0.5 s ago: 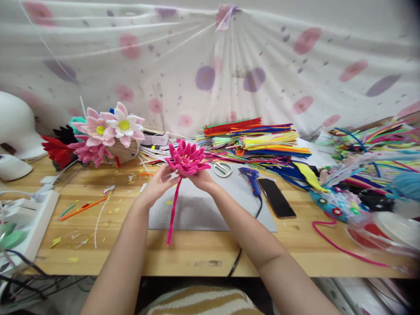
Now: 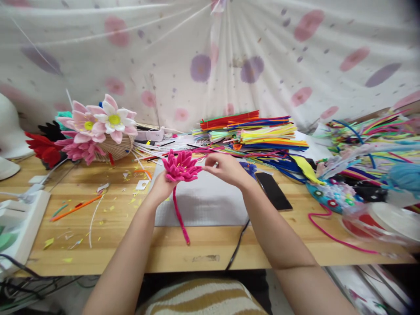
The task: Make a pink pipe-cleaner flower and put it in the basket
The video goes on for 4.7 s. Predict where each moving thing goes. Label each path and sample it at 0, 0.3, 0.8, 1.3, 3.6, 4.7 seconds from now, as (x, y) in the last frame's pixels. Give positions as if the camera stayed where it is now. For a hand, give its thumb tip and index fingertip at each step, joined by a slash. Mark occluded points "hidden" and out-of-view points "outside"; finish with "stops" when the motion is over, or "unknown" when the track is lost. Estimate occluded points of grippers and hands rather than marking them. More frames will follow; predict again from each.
hot pink pipe-cleaner flower: (180, 170) (181, 170) (178, 171) (177, 171) (186, 159) (187, 155)
left hand: (185, 178)/(181, 172) (189, 178)/(184, 176) (187, 178)/(181, 175) (184, 179)/(180, 177) (185, 151)/(183, 152) unknown
right hand: (201, 171)/(204, 171) (187, 169)/(187, 163) (183, 168)/(184, 162) (182, 169)/(183, 164) (188, 170)/(187, 169) (200, 174)/(200, 179)

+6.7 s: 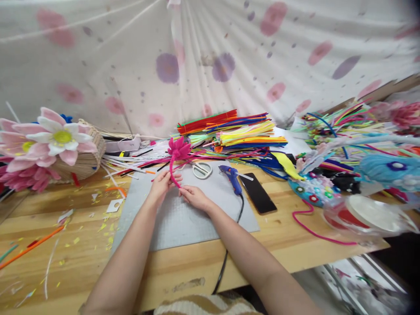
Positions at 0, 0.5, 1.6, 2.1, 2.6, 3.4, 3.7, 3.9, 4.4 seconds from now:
hot pink pipe-cleaner flower: (178, 152) (146, 142) (139, 138) (141, 139) (145, 143) (177, 162) (181, 169) (134, 121) (119, 142)
hot pink pipe cleaner: (196, 157) (196, 157) (203, 166) (203, 166) (205, 160) (186, 120) (164, 165) (158, 155) (155, 165)
left hand: (172, 170)/(174, 171) (149, 170)/(149, 172) (141, 169)/(143, 162) (144, 170)/(146, 166) (150, 173)/(153, 172) (150, 188)/(151, 191) (131, 202)/(134, 201) (121, 183)/(128, 182) (134, 171)/(135, 167)
right hand: (179, 189)/(180, 197) (178, 187)/(179, 190) (158, 164)/(157, 166) (154, 167)/(153, 168) (151, 163)/(152, 163) (146, 162)/(149, 163) (154, 161)/(154, 163) (150, 166)/(146, 168) (145, 167)/(149, 171)

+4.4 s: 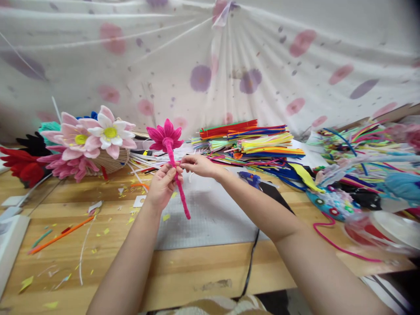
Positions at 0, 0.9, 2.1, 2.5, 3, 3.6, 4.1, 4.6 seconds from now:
hot pink pipe-cleaner flower: (167, 140) (152, 161) (186, 204) (182, 199) (165, 198) (179, 203) (181, 205) (184, 207)
hot pink pipe cleaner: (180, 164) (204, 177) (196, 165) (213, 155) (197, 170) (192, 167) (192, 163) (196, 161)
left hand: (178, 167)/(177, 165) (189, 169)/(187, 169) (199, 177)/(197, 174) (189, 172)/(189, 170) (174, 166)/(176, 163) (188, 172)/(190, 173) (189, 174)/(193, 172) (192, 177)/(194, 176)
right hand: (180, 165)/(182, 169) (187, 166)/(188, 169) (193, 163)/(195, 169) (208, 147)/(206, 151) (200, 170)/(198, 173) (194, 172)/(190, 174) (193, 166)/(190, 170) (196, 172)/(194, 175)

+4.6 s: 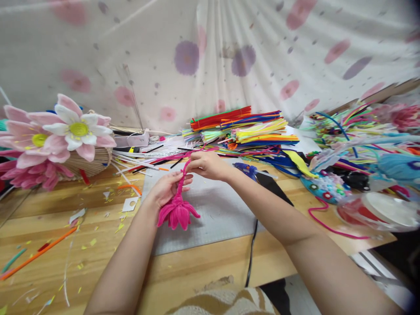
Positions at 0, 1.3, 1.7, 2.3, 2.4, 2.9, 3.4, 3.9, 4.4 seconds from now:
hot pink pipe-cleaner flower: (178, 208) (176, 210) (158, 209) (161, 201) (161, 199) (165, 204) (168, 205) (155, 204) (149, 185)
hot pink pipe cleaner: (188, 157) (182, 162) (187, 167) (188, 175) (182, 178) (208, 206) (212, 195) (222, 190) (188, 167)
left hand: (184, 175)/(187, 174) (190, 172)/(188, 177) (189, 181)/(189, 185) (174, 159)/(173, 168) (174, 158)/(172, 166) (179, 163)/(174, 167) (181, 166)/(176, 169) (176, 166)/(174, 169) (189, 178)/(185, 183)
right hand: (188, 170)/(187, 172) (183, 168)/(177, 164) (188, 165)/(187, 166) (191, 178)/(190, 183) (186, 185)/(186, 190) (177, 166)/(179, 167) (181, 162)/(184, 164) (184, 171)/(184, 176) (185, 164)/(186, 166)

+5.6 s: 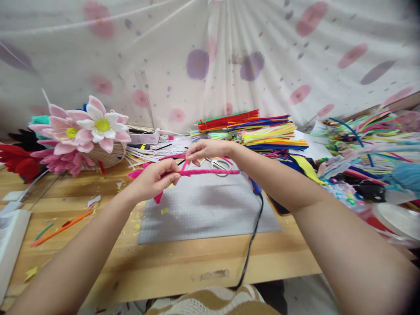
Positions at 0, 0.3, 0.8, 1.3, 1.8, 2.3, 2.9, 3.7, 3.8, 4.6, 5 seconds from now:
hot pink pipe-cleaner flower: (146, 181) (150, 194) (145, 191) (128, 177) (147, 190) (148, 193) (128, 176) (143, 177) (152, 190) (153, 192) (149, 193)
hot pink pipe cleaner: (185, 165) (181, 176) (184, 166) (181, 164) (183, 178) (186, 166) (182, 161) (189, 159) (187, 169) (189, 172) (185, 175)
left hand: (178, 175)/(176, 178) (173, 166)/(169, 168) (176, 180)/(173, 183) (171, 174)/(169, 177) (170, 164)/(166, 166) (178, 179)/(174, 181) (171, 174)/(168, 176) (179, 174)/(175, 176) (177, 171)/(172, 172) (177, 174)/(172, 174) (180, 169)/(178, 171)
right hand: (188, 162)/(189, 167) (183, 186)/(183, 195) (184, 162)/(188, 167) (182, 163)/(187, 169) (184, 182)/(184, 191) (187, 160)/(190, 166) (185, 160)/(190, 166) (190, 153)/(194, 158) (189, 172)/(191, 178) (192, 176)/(194, 182) (186, 180)/(186, 188)

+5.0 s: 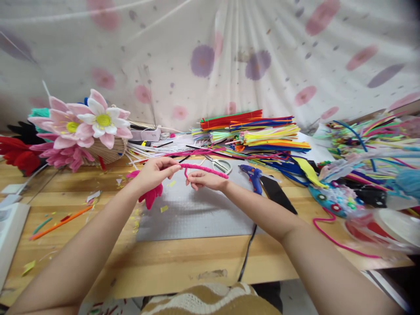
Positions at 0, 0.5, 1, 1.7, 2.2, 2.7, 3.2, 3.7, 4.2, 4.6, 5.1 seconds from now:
hot pink pipe-cleaner flower: (149, 191) (130, 169) (127, 173) (127, 173) (140, 181) (133, 170) (126, 174) (156, 208) (159, 207) (162, 204) (154, 193)
hot pink pipe cleaner: (186, 173) (186, 162) (183, 178) (183, 173) (186, 178) (187, 170) (184, 170) (185, 169) (193, 169) (197, 167) (201, 176)
left hand: (182, 167)/(179, 170) (176, 173)/(176, 175) (174, 171)/(173, 172) (172, 173)/(171, 175) (176, 171)/(172, 172) (176, 180)/(173, 181) (174, 171)/(174, 169) (189, 166)/(190, 177) (192, 170)/(192, 172) (195, 169)/(196, 170) (200, 186)/(198, 192)
right hand: (186, 179)/(187, 186) (192, 162)/(191, 168) (185, 186)/(187, 194) (187, 176)/(190, 183) (188, 188)/(189, 194) (189, 170)/(192, 173) (185, 172)/(184, 178) (190, 171)/(191, 179) (200, 172)/(198, 176) (203, 169)/(198, 171) (205, 169)/(202, 174)

